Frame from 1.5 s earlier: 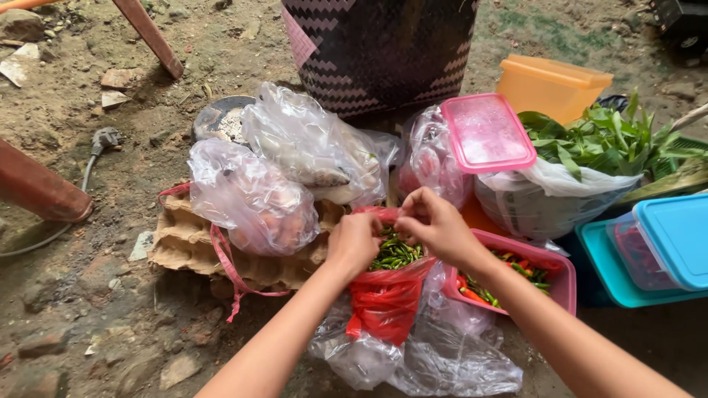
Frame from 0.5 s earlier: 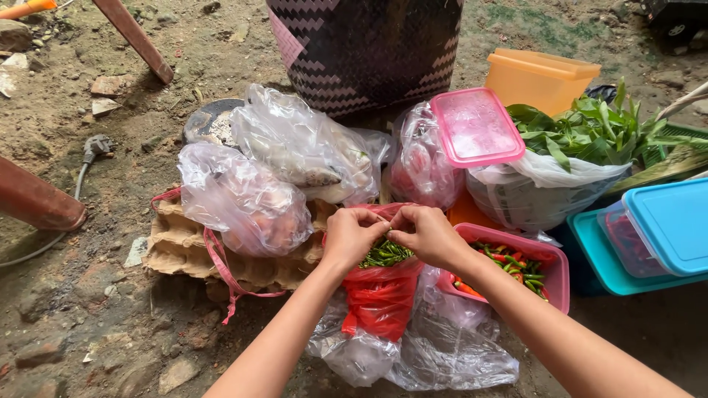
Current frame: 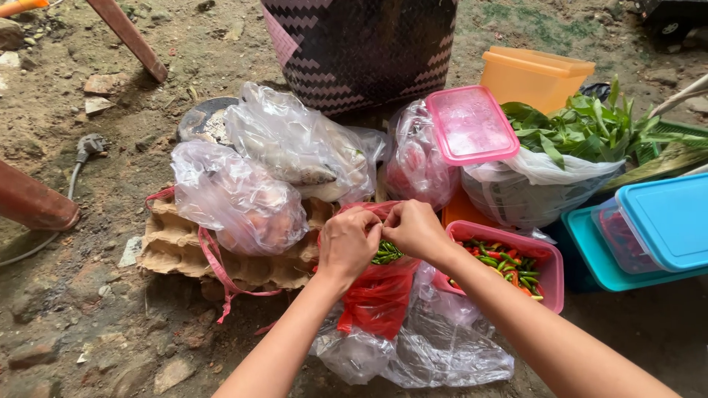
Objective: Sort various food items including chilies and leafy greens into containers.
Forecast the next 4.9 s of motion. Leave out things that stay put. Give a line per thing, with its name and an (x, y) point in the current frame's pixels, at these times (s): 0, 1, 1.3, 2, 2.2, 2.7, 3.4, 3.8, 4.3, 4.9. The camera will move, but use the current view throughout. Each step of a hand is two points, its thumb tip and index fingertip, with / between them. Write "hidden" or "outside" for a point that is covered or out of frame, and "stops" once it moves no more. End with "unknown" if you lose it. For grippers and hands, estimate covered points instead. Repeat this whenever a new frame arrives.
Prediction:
handful of green chilies: hidden hidden (393, 231) (412, 239) (406, 231) (389, 233) (414, 227) (419, 237) (422, 232) (423, 232)
left hand: (378, 224)/(376, 223) (371, 221)/(366, 225) (369, 219)/(369, 227) (370, 252)/(365, 249) (377, 248)/(369, 247) (375, 247)/(368, 250) (388, 224)/(390, 226) (389, 225)/(389, 228) (386, 222)/(386, 224) (365, 247)/(366, 245)
right hand: (385, 228)/(391, 227) (379, 239)/(382, 238) (383, 236)/(383, 227) (397, 225)/(390, 228) (388, 235)/(388, 238) (378, 236)/(383, 228) (400, 223)/(398, 219) (402, 222)/(397, 227) (410, 205)/(402, 213) (414, 204)/(401, 218)

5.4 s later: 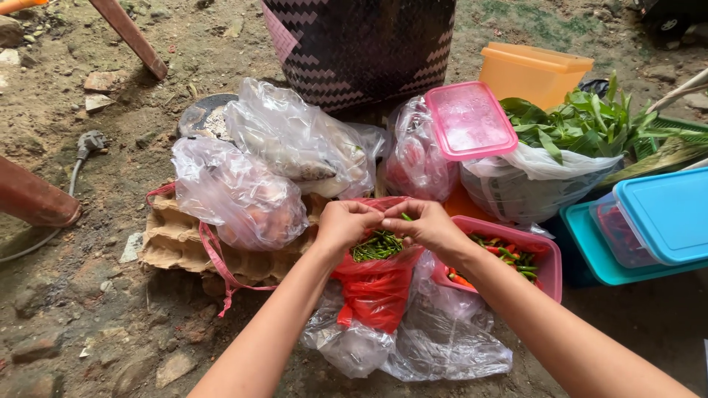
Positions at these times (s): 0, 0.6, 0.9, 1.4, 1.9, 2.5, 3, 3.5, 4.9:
handful of green chilies: (407, 220) (423, 231) (415, 230) (400, 239) (416, 227) (418, 241) (404, 238) (482, 260) hidden
left hand: (379, 215)/(379, 217) (361, 230)/(357, 233) (354, 239)/(354, 238) (374, 234)/(370, 229) (369, 232)/(369, 227) (373, 240)/(369, 239) (379, 214)/(376, 213) (389, 259)/(361, 245) (376, 240)/(376, 240)
right hand: (386, 223)/(386, 219) (401, 218)/(398, 219) (402, 213)/(393, 222) (381, 223)/(385, 234) (400, 210)/(398, 218) (396, 227)/(395, 232) (382, 228)/(386, 233) (458, 217)/(456, 225) (406, 241)/(405, 232)

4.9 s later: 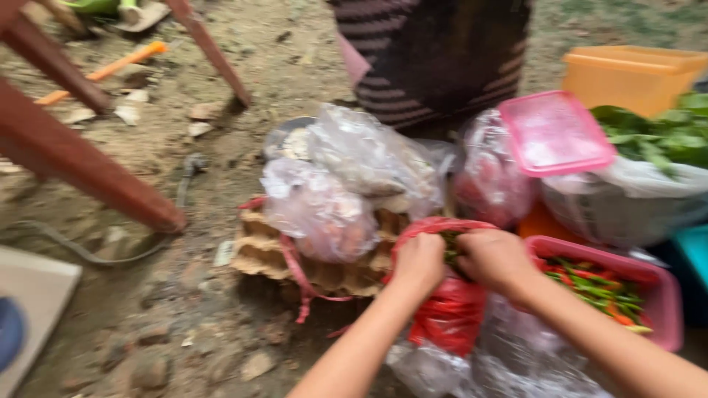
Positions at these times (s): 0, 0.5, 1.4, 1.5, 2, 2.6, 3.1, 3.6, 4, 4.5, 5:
handful of green chilies: hidden (452, 242) (447, 239) (452, 240) (472, 247) (472, 248) (482, 233) (482, 238) (463, 251) (464, 252) (479, 239)
left hand: (432, 256)/(432, 256) (456, 262)/(446, 257) (444, 235)/(441, 243) (432, 234)/(429, 237) (432, 250)/(433, 251) (444, 221)/(441, 225) (435, 245)/(437, 241) (423, 267)/(420, 266) (434, 241)/(425, 250) (449, 224)/(440, 227) (443, 240)/(438, 241)
right hand: (464, 258)/(463, 248) (458, 247)/(459, 243) (451, 238)/(454, 234) (458, 234)/(460, 233) (470, 228)/(460, 233) (453, 229)/(445, 230) (471, 218)/(456, 221) (470, 217)/(463, 226) (442, 240)/(448, 252) (443, 236)/(450, 240) (474, 229)/(481, 236)

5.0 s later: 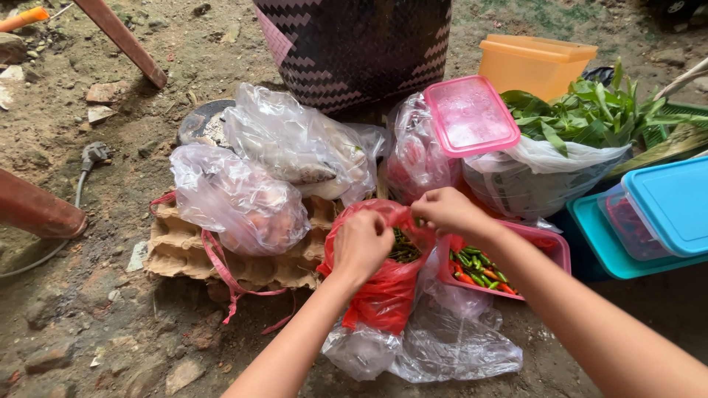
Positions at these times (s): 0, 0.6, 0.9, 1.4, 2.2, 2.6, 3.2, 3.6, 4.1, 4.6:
handful of green chilies: (421, 221) (408, 244) (399, 232) (401, 225) (487, 261) hidden hidden hidden hidden hidden
left hand: (388, 224)/(383, 226) (391, 248)/(387, 242) (391, 237)/(387, 236) (393, 229)/(392, 229) (380, 215)/(396, 201) (379, 219)/(392, 215) (364, 202)/(362, 198) (372, 203)/(358, 191) (365, 217)/(358, 208) (360, 209)/(348, 179)
right hand: (417, 213)/(423, 219) (403, 238)/(402, 240) (400, 240)/(403, 237) (403, 230)/(412, 228) (432, 219)/(423, 215) (413, 215)/(414, 198) (406, 215)/(406, 222) (416, 200)/(417, 197) (384, 216)/(375, 200) (399, 210)/(390, 205)

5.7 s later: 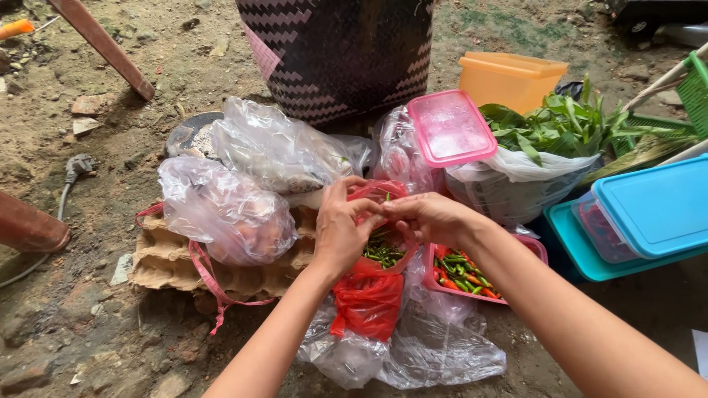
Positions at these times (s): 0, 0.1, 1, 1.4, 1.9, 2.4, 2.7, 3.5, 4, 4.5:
small bunch of green chilies: hidden hidden hidden hidden hidden hidden hidden (362, 231) (369, 221) (368, 215)
left hand: (378, 216)/(375, 210) (389, 224)/(389, 218) (347, 238)/(350, 228) (354, 235)/(358, 232) (364, 233)/(362, 231) (366, 228)/(363, 226) (362, 226)/(357, 226) (353, 225)/(349, 223) (364, 222)/(360, 219) (371, 220)/(366, 217)
right hand: (391, 203)/(385, 209) (403, 206)/(398, 217) (377, 242)/(368, 234) (371, 246)/(371, 246) (377, 234)/(374, 226) (372, 231)/(376, 221) (376, 228)/(376, 224) (373, 240)/(372, 236) (382, 227)/(374, 217) (383, 224)/(382, 208)

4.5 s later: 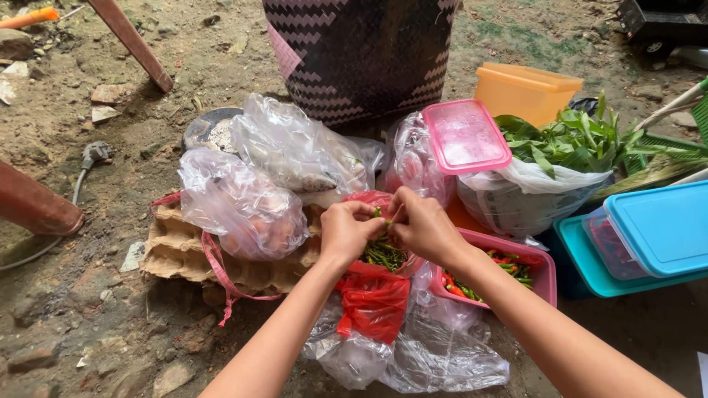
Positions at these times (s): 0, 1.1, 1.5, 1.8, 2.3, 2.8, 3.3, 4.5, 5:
small bunch of green chilies: (381, 216) (378, 214) (389, 217) (411, 222) (436, 209) (455, 210) (459, 221) hidden hidden
left hand: (383, 221)/(377, 218) (377, 217)/(378, 215) (385, 222)/(385, 216) (407, 228)/(405, 223) (435, 209)/(432, 205) (445, 206)/(445, 202) (444, 218)/(443, 212) (368, 232)/(372, 233) (392, 228)/(390, 225)
right hand: (395, 225)/(395, 210) (385, 219)/(378, 215) (400, 221)/(393, 215) (419, 230)/(416, 223) (445, 215)/(444, 212) (462, 214)/(460, 213) (475, 226)/(477, 221) (399, 232)/(397, 225) (398, 216)/(404, 214)

